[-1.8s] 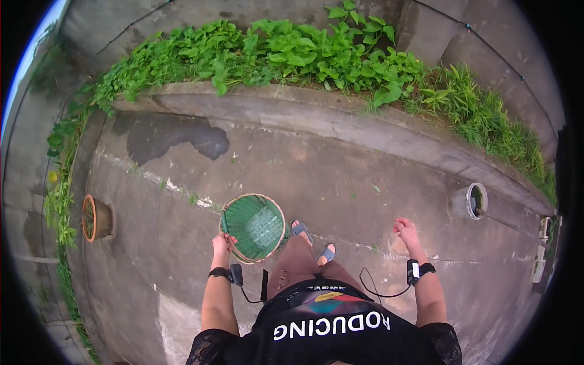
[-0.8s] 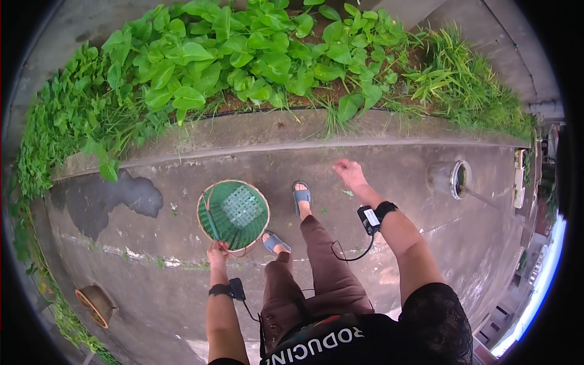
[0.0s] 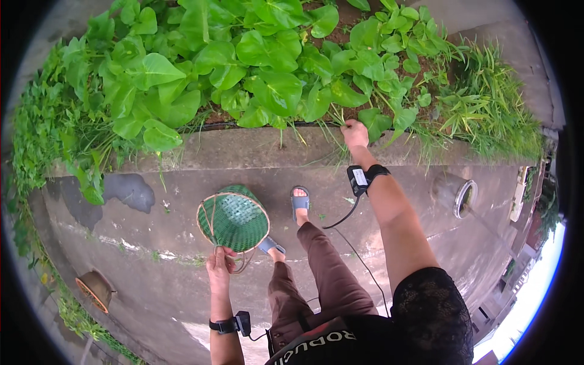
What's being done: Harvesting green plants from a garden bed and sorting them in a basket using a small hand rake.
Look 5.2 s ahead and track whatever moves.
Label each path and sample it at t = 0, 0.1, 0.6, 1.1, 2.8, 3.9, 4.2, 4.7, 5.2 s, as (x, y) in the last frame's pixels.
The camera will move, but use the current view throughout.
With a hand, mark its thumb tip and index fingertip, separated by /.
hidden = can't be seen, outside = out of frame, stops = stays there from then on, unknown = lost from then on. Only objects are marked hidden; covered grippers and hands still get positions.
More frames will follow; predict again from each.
green woven basket: (234, 220) (234, 221) (237, 237) (227, 228) (229, 222) (211, 226) (200, 233) (218, 227) (229, 224)
bunch of thin green shoots: (340, 122) (344, 129) (371, 157) (284, 193) (272, 210) (203, 254) (198, 248) (201, 257) (225, 269)
left hand: (217, 248)/(228, 253) (223, 237)/(234, 241) (252, 188)/(255, 176) (275, 197)/(285, 203) (281, 220)/(282, 222) (213, 258)/(216, 261) (211, 254)/(216, 257) (209, 259)/(214, 262) (216, 249)/(224, 253)
right hand: (340, 128)/(347, 123) (343, 135)/(349, 130) (367, 167)/(368, 168) (289, 204)/(289, 198) (344, 130)/(343, 129) (261, 46)/(268, 30) (253, 105)/(244, 90) (265, 247)/(263, 241) (298, 251)/(297, 248)

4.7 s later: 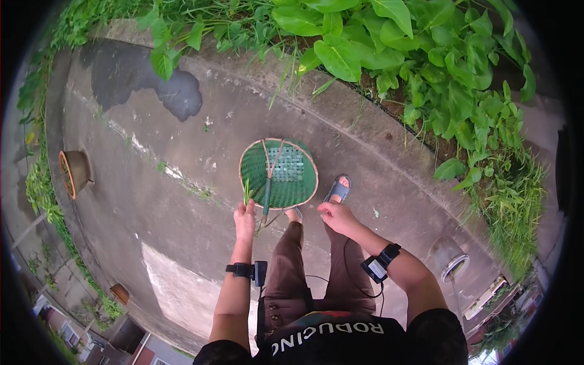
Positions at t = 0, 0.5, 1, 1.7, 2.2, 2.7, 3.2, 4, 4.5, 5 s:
green woven basket: (278, 173) (282, 176) (257, 202) (220, 217) (213, 210) (213, 203) (218, 206) (247, 259) (279, 255) (316, 237)
bunch of thin green shoots: (246, 195) (255, 216) (221, 220) (171, 225) (183, 203) (182, 198) (188, 193) (200, 238) (260, 226) (303, 218)
left hand: (249, 201)/(253, 207) (254, 194)/(261, 202) (205, 209)/(214, 215) (176, 225)/(184, 230) (194, 207)/(200, 214) (187, 201)/(193, 204) (202, 197)/(204, 201) (205, 247)/(212, 240) (260, 234)/(265, 232) (299, 228)/(299, 223)
right hand: (321, 215)/(320, 209) (342, 233)/(340, 230) (389, 244)/(391, 235) (380, 268)/(378, 262) (374, 286)/(372, 280) (354, 299)/(353, 294) (342, 298)/(342, 293) (322, 309)/(322, 306) (295, 314)/(297, 311) (300, 319)/(301, 316)

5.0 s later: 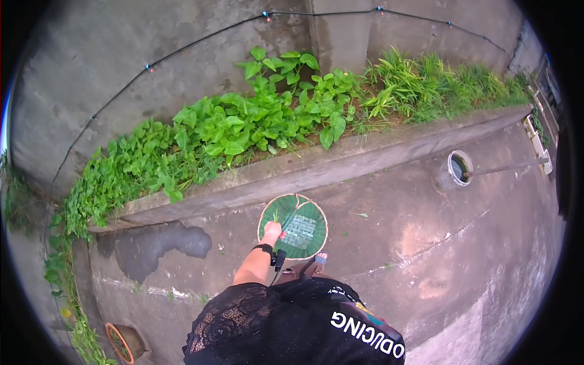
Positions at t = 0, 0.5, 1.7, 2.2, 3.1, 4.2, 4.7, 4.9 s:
green woven basket: (294, 226) (305, 234) (390, 271) (431, 266) (486, 285) hidden hidden hidden
bunch of thin green shoots: (275, 218) (297, 217) (389, 255) (433, 249) (496, 265) hidden hidden hidden
left hand: (277, 225)/(278, 225) (295, 223)/(298, 228) (385, 261)/(384, 264) (430, 256)/(428, 258) (493, 269)/(491, 272) unknown
right hand: (379, 321)/(377, 319) (364, 330)/(363, 328) outside outside outside outside unknown

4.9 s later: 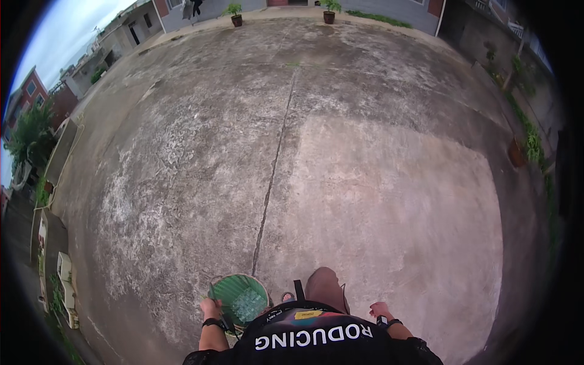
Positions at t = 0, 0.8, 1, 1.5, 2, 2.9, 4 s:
green woven basket: (240, 301) (248, 157) (251, 137) (243, 95) (236, 74) (210, 51) (184, 42)
bunch of thin green shoots: (199, 303) (221, 158) (222, 137) (225, 97) (217, 75) (200, 52) hidden
left hand: (209, 300)/(211, 297) (224, 160)/(227, 159) (225, 135)/(228, 134) (229, 97)/(231, 98) (219, 75)/(221, 75) (201, 52)/(202, 52) (175, 43)/(176, 43)
right hand: (368, 313)/(369, 310) (342, 128)/(339, 128) (356, 147)/(356, 149) (323, 72)/(323, 73) (294, 61)/(297, 62) (248, 32)/(248, 33) (215, 29)/(215, 30)

